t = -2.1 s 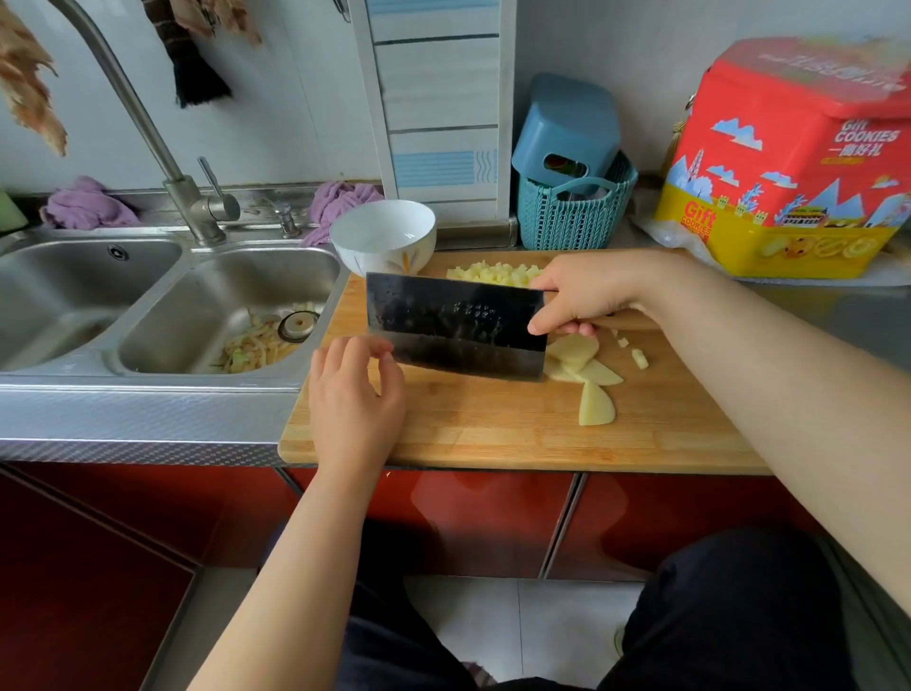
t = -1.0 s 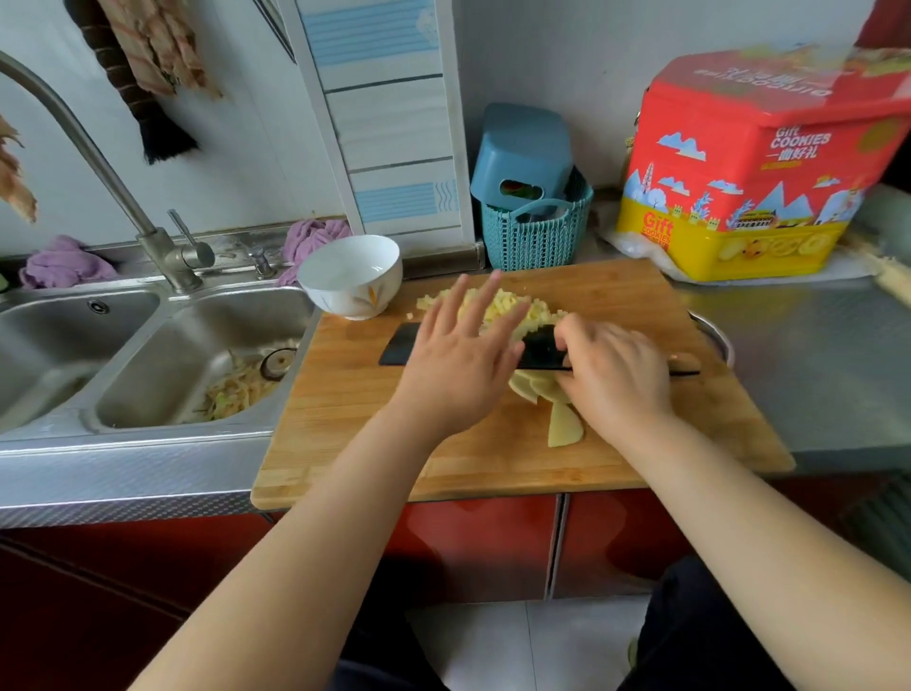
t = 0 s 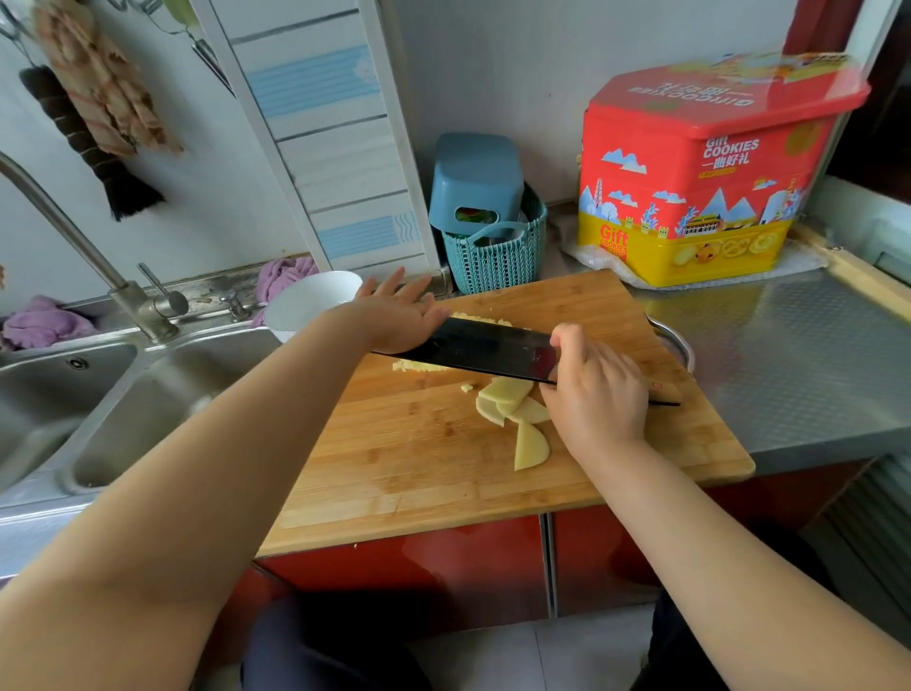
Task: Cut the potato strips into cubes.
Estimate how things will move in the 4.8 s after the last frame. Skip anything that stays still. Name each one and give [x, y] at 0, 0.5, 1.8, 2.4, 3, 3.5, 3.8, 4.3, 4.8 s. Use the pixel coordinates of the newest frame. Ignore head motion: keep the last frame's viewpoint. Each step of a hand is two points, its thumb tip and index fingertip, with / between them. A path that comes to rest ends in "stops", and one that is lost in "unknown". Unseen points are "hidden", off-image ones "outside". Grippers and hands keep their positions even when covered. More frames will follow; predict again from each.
cleaver with wooden handle: [481, 349] [484, 327] [542, 273] [540, 275] stops
stack of potato slices: [508, 402] [508, 402] [514, 393] [534, 399] [493, 397] [496, 401] [495, 381] stops
half-round potato slice: [530, 447] [530, 447] [530, 447] [530, 447] [530, 447] [530, 447] [533, 452] [545, 462] [495, 403]
left hand: [445, 306]/[434, 291] [390, 262]/[416, 293] [493, 366]/[514, 332] [520, 399]/[548, 370] [476, 388]/[497, 373] [487, 406]/[521, 373] [531, 463]/[551, 424] [557, 466]/[566, 445] [494, 390]/[508, 384]
right hand: [553, 377]/[566, 344] [560, 376]/[580, 337] [601, 340]/[628, 315] stops

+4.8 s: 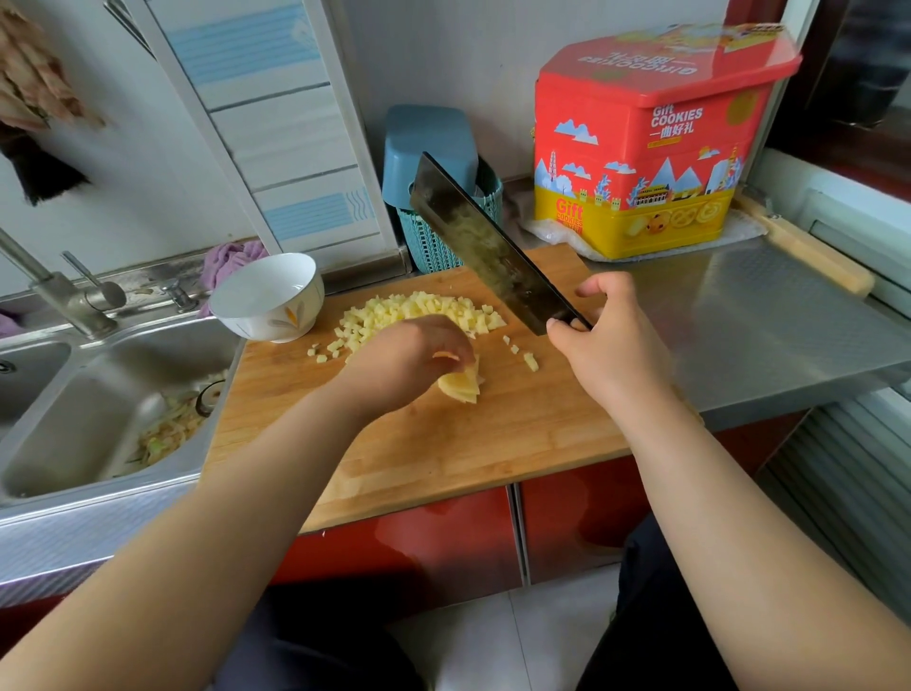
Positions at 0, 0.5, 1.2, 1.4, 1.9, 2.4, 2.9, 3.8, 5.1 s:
cleaver with wooden handle: [490, 248] [495, 238] [508, 197] [474, 201] [382, 326] [362, 371] [369, 376] [379, 367] [371, 369]
stack of potato slices: [461, 388] [456, 401] [450, 419] [420, 437] [375, 441] [383, 435] [391, 428] [400, 416] [408, 419]
left hand: [455, 366]/[469, 359] [496, 378]/[479, 329] [472, 385]/[466, 354] [426, 401]/[424, 377] [364, 482]/[385, 415] [380, 457]/[368, 411] [381, 449]/[360, 424] [402, 427]/[384, 416] [393, 409]/[384, 409]
right hand: [554, 312]/[584, 284] [557, 309]/[587, 282] [552, 296]/[584, 266] [532, 298]/[563, 264] [456, 349]/[451, 320] [421, 365]/[431, 353] [434, 370]/[441, 362] [459, 382]/[470, 383] [450, 385]/[475, 398]

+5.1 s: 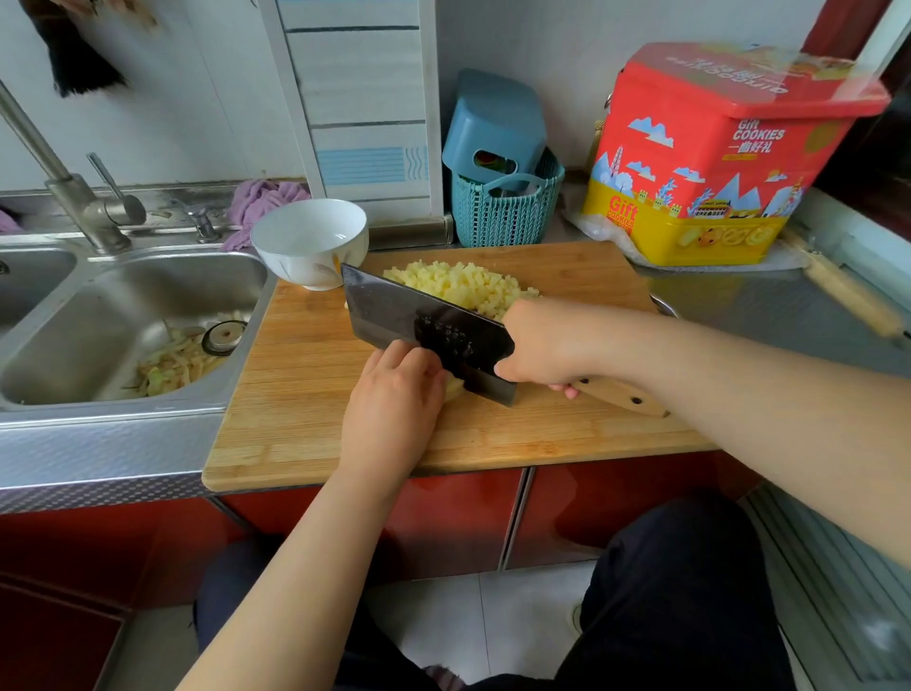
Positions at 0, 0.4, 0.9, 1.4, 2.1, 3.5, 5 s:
cleaver with wooden handle: [430, 329] [433, 317] [429, 326] [441, 329] [419, 334] [415, 340] [414, 344]
stack of potato slices: [451, 386] [452, 385] [451, 389] [445, 390] [446, 393] hidden [432, 400]
left hand: [438, 374]/[429, 373] [431, 370]/[429, 374] [430, 370]/[428, 374] [426, 376]/[423, 380] [428, 378]/[420, 378] [425, 385]/[419, 384] [420, 385]/[416, 390]
right hand: [506, 359]/[532, 375] [506, 342]/[525, 353] [506, 341]/[533, 353] [502, 360]/[524, 368] [494, 349]/[516, 363] [494, 359]/[516, 367] [485, 370]/[512, 384]

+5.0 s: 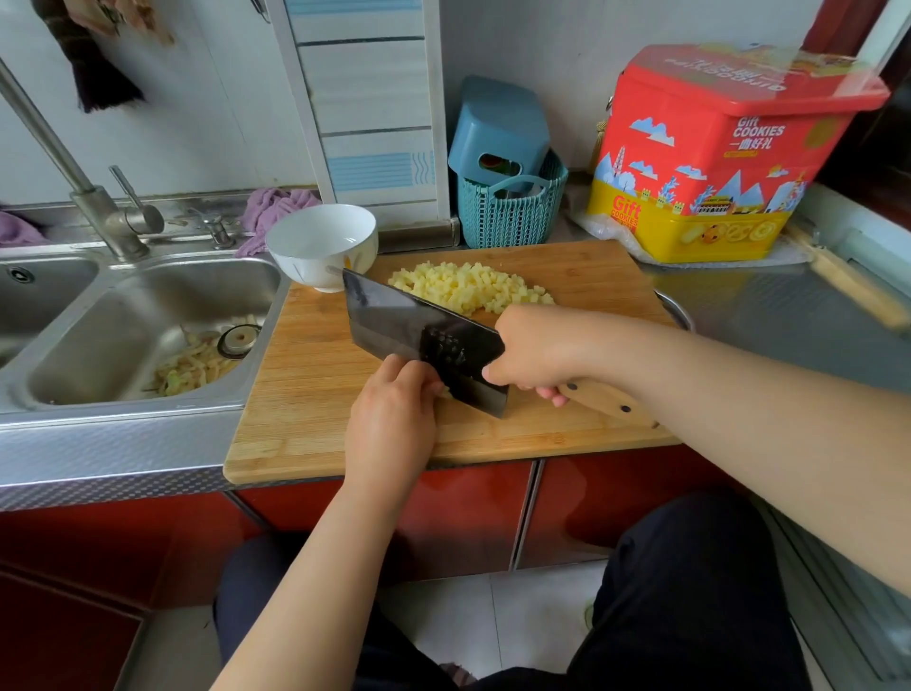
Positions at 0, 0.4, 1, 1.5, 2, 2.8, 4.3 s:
cleaver with wooden handle: [424, 339] [430, 309] [447, 390] [422, 421] [409, 411] [505, 307] [454, 320]
stack of potato slices: [443, 393] [440, 379] [441, 351] [454, 370] [446, 363] [451, 370] [439, 375]
left hand: [430, 380]/[427, 385] [395, 350]/[396, 354] [420, 378]/[426, 381] [430, 375]/[437, 387] [450, 331]/[451, 341] [455, 375]/[455, 306] [452, 399]/[429, 354]
right hand: [493, 364]/[519, 377] [477, 327]/[495, 323] [452, 409]/[473, 379] [443, 446]/[465, 413] [446, 447]/[464, 412] [558, 312]/[560, 332] [500, 312]/[516, 337]

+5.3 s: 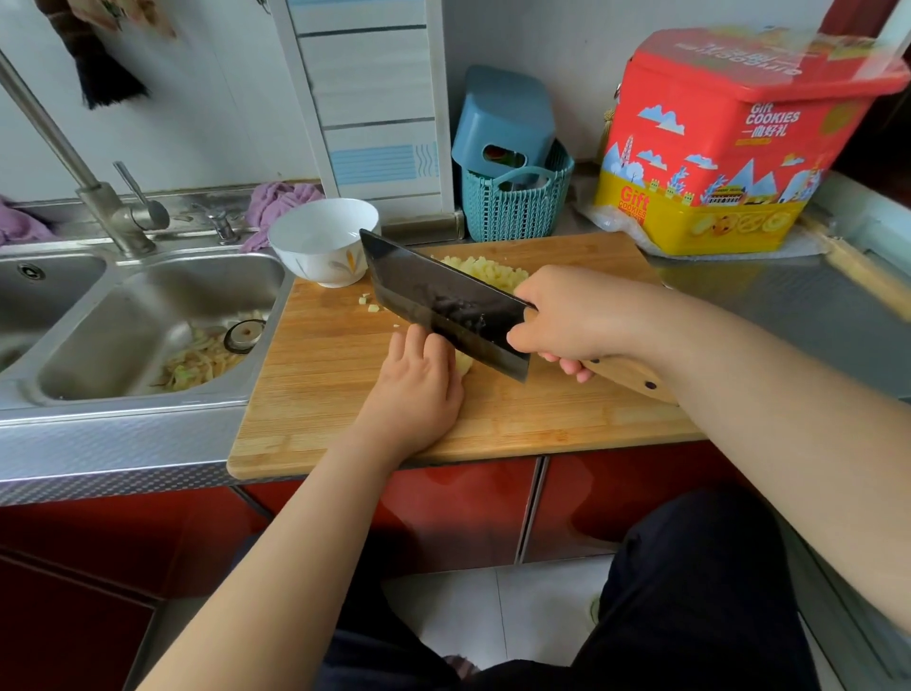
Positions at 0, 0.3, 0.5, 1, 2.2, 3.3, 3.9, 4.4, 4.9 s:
cleaver with wooden handle: [448, 303] [441, 320] [447, 313] [440, 302] [434, 306] [448, 305] [424, 326] [445, 311] [422, 326]
stack of potato slices: [461, 363] [461, 366] [461, 363] [454, 364] [445, 366] [450, 367] [450, 384] [449, 376] [455, 390]
left hand: [455, 364]/[439, 365] [447, 363]/[435, 368] [448, 368]/[433, 365] [449, 369]/[435, 358] [446, 373]/[432, 365] [442, 379]/[433, 371] [439, 381]/[430, 376] [442, 382]/[431, 368] [433, 378]/[428, 376]
right hand: [515, 331]/[520, 338] [512, 345]/[522, 358] [513, 337]/[522, 347] [513, 330]/[523, 342] [506, 333]/[522, 349] [510, 333]/[524, 345] [492, 345]/[504, 357] [509, 341]/[517, 354] [494, 349]/[509, 366]

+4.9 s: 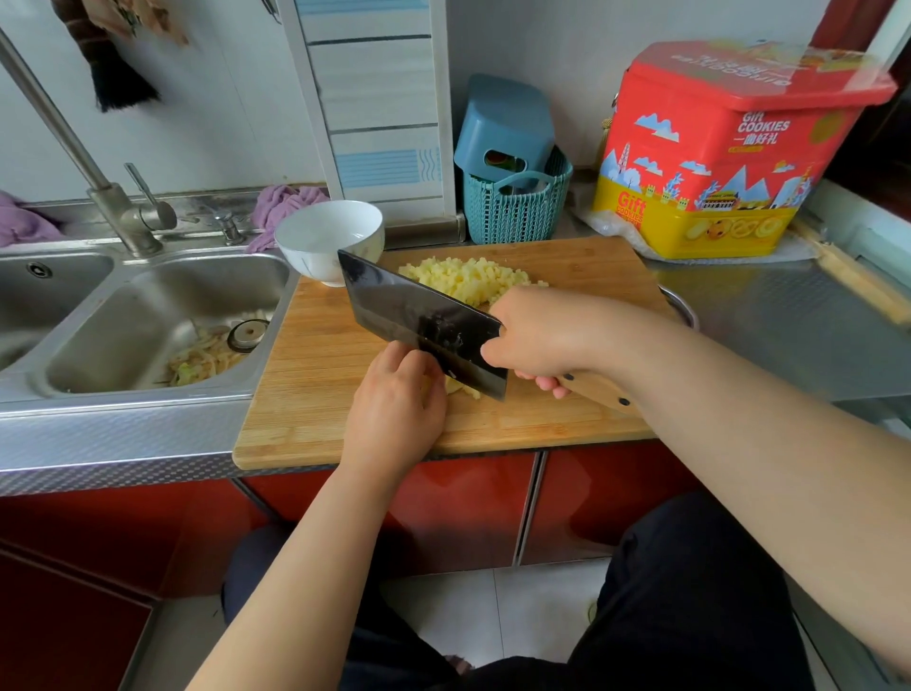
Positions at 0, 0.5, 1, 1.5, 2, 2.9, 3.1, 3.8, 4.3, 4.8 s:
cleaver with wooden handle: [424, 321] [426, 330] [431, 319] [432, 320] [430, 328] [415, 333] [417, 330] [412, 330] [426, 322] [408, 333]
stack of potato slices: [455, 385] [447, 384] [430, 384] [434, 382] [438, 384] [423, 396] [424, 395] [423, 401] [422, 397] [415, 394]
left hand: [434, 373]/[430, 371] [436, 377]/[429, 374] [431, 372]/[425, 372] [429, 379]/[423, 379] [434, 379]/[425, 378] [433, 389]/[428, 384] [436, 389]/[430, 385] [432, 392]/[426, 393] [433, 393]/[427, 392] [419, 392]/[417, 388]
right hand: [494, 343]/[508, 361] [491, 353]/[501, 366] [497, 343]/[512, 359] [496, 343]/[509, 361] [492, 347]/[501, 363] [482, 356]/[497, 373] [481, 356]/[496, 369] [475, 352]/[494, 369] [479, 350]/[487, 351] [471, 358]/[479, 362]

